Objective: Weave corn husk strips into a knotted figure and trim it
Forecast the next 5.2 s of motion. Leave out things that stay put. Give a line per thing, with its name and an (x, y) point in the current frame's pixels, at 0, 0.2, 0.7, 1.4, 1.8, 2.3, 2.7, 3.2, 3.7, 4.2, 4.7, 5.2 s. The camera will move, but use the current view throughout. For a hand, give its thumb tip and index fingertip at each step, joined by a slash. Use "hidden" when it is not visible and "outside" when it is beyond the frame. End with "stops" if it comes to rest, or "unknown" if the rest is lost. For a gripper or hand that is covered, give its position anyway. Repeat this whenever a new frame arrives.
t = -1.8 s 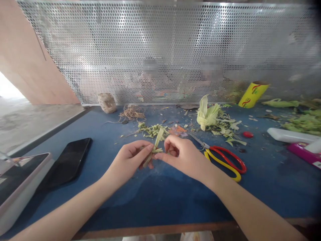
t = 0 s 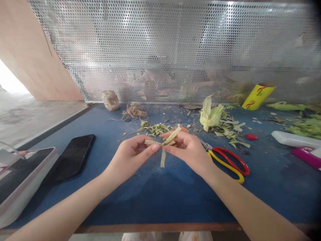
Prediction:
knotted corn husk figure: (164, 145) (163, 147) (161, 151) (160, 149) (163, 148) (164, 148) (163, 152) (162, 160) (160, 156) (161, 159) (162, 151) (166, 145)
left hand: (159, 145)/(159, 148) (162, 148)/(162, 147) (164, 156)/(163, 148) (165, 158)/(157, 135) (165, 160)/(153, 131) (163, 162)/(164, 147) (165, 154)/(166, 154) (168, 163)/(161, 169) (165, 153)/(161, 157) (164, 157)/(160, 161) (159, 148)/(155, 157) (159, 149)/(154, 167)
right hand: (163, 149)/(162, 141) (162, 152)/(164, 147) (163, 151)/(164, 156) (164, 149)/(164, 152) (162, 153)/(164, 153) (168, 143)/(163, 147) (166, 148)/(163, 152) (165, 147)/(164, 152) (165, 156)/(171, 163) (171, 161)/(179, 168) (159, 156)/(160, 156) (165, 147)/(165, 150)

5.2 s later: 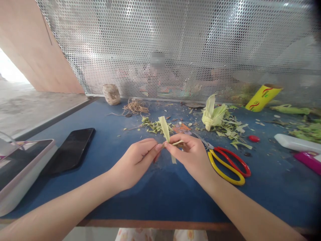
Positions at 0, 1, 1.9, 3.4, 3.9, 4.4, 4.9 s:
knotted corn husk figure: (168, 142) (167, 143) (162, 150) (163, 148) (162, 147) (162, 147) (162, 150)
left hand: (161, 146)/(155, 164) (172, 160)/(165, 165) (168, 154)/(167, 161) (165, 146)/(165, 155) (166, 152)/(166, 154) (166, 150)/(167, 149) (168, 155)/(164, 153)
right hand: (166, 145)/(166, 147) (164, 144)/(163, 146) (168, 147)/(169, 152) (168, 146)/(168, 150) (168, 147)/(170, 151) (166, 150)/(172, 153) (164, 150)/(172, 156)

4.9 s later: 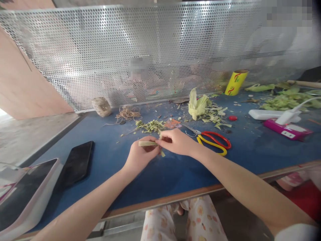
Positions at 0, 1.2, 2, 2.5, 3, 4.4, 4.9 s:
knotted corn husk figure: (156, 144) (158, 139) (155, 131) (154, 150) (155, 144) stops
left hand: (162, 147)/(159, 146) (161, 144)/(150, 133) (154, 139)/(149, 137) (148, 144)/(148, 137) (145, 129)/(146, 151) (151, 138)/(149, 146) (151, 139)/(153, 144)
right hand: (158, 143)/(165, 147) (157, 142)/(159, 140) (166, 120)/(162, 135) (157, 139)/(156, 146) (160, 146)/(162, 150) (164, 143)/(163, 148) (157, 144)/(159, 148)

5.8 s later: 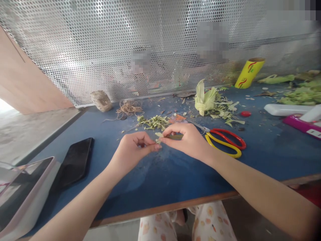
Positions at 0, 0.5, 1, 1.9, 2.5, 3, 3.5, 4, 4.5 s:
knotted corn husk figure: (160, 140) (158, 136) (156, 145) (155, 139) (156, 145) (160, 143) (160, 141) (158, 139) (155, 131)
left hand: (160, 147)/(153, 150) (162, 144)/(158, 133) (163, 146)/(160, 147) (155, 136)/(160, 139) (160, 139)/(163, 149) (161, 141)/(162, 152) (160, 138)/(160, 146) (157, 136)/(158, 143) (151, 130)/(155, 138)
right hand: (163, 141)/(164, 142) (167, 134)/(160, 125) (164, 141)/(168, 142) (169, 130)/(166, 124) (162, 143)/(161, 145) (161, 142)/(161, 142) (163, 133)/(162, 134) (163, 138)/(161, 137) (166, 128)/(166, 124)

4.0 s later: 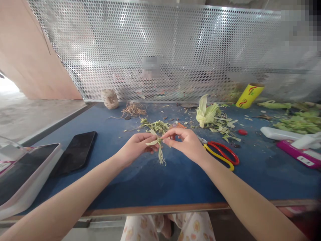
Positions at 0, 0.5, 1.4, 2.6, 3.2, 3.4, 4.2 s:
knotted corn husk figure: (160, 141) (157, 134) (162, 139) (155, 139) (155, 141) (155, 142) (164, 147)
left hand: (159, 138)/(159, 145) (154, 133)/(157, 140) (162, 148)/(164, 132) (153, 133)/(156, 133) (156, 134)/(157, 134) (157, 136)/(156, 136) (164, 145)/(161, 144)
right hand: (164, 141)/(163, 140) (169, 133)/(168, 130) (167, 138)/(163, 138) (160, 147)/(162, 155) (159, 149)/(161, 156) (159, 150)/(161, 157) (162, 152)/(169, 161)

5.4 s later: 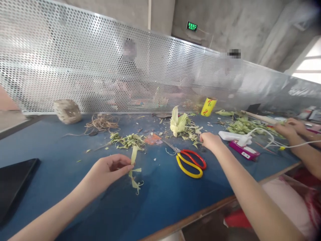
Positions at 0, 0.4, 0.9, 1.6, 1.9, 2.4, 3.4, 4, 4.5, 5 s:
whole pale green corn husk: (178, 123) (178, 123) (178, 123) (178, 123) (175, 123) (177, 123) (173, 122) (176, 117) stops
small corn husk strip: hidden (183, 139) (163, 139) hidden hidden hidden hidden hidden hidden hidden
left hand: (134, 167)/(132, 168) (131, 167)/(129, 165) (131, 169)/(130, 161) (128, 165)/(126, 154) (127, 161)/(126, 152) (126, 151)/(127, 147) (167, 135)/(169, 128) (165, 132)/(170, 133) (165, 127)/(165, 122) (164, 131)/(167, 128)
right hand: (198, 139)/(199, 136) (180, 137)/(181, 138) (166, 140)/(167, 142) (184, 124)/(183, 123) (173, 127)/(174, 126) (175, 123)/(176, 123) (176, 126)/(176, 122) (177, 126)/(177, 124) (175, 130)/(180, 125) (176, 130)/(180, 124)

